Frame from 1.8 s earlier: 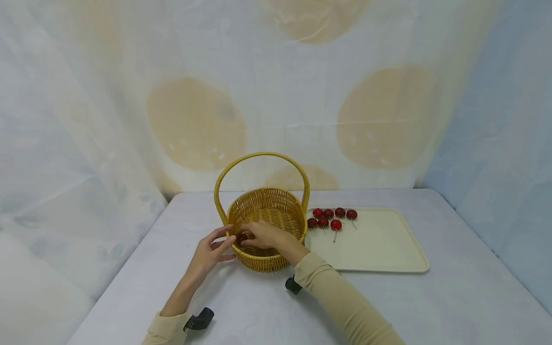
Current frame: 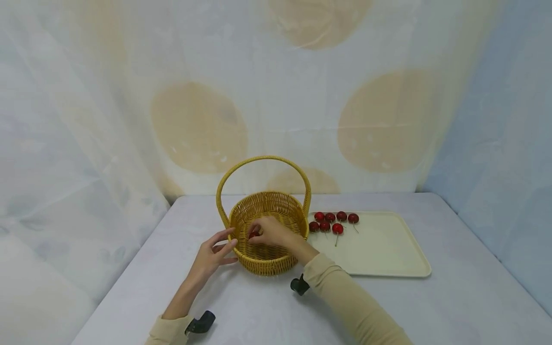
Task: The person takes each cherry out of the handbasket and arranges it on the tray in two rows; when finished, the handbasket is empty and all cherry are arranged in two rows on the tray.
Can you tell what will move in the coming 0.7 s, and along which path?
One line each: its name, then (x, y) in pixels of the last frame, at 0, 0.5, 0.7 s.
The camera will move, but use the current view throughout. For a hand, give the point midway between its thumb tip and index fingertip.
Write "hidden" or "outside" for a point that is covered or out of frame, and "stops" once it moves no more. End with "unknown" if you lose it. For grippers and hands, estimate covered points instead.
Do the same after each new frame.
dark red cherry: (254, 233) (263, 228) (272, 225)
right hand: (250, 238) (258, 231) (268, 227)

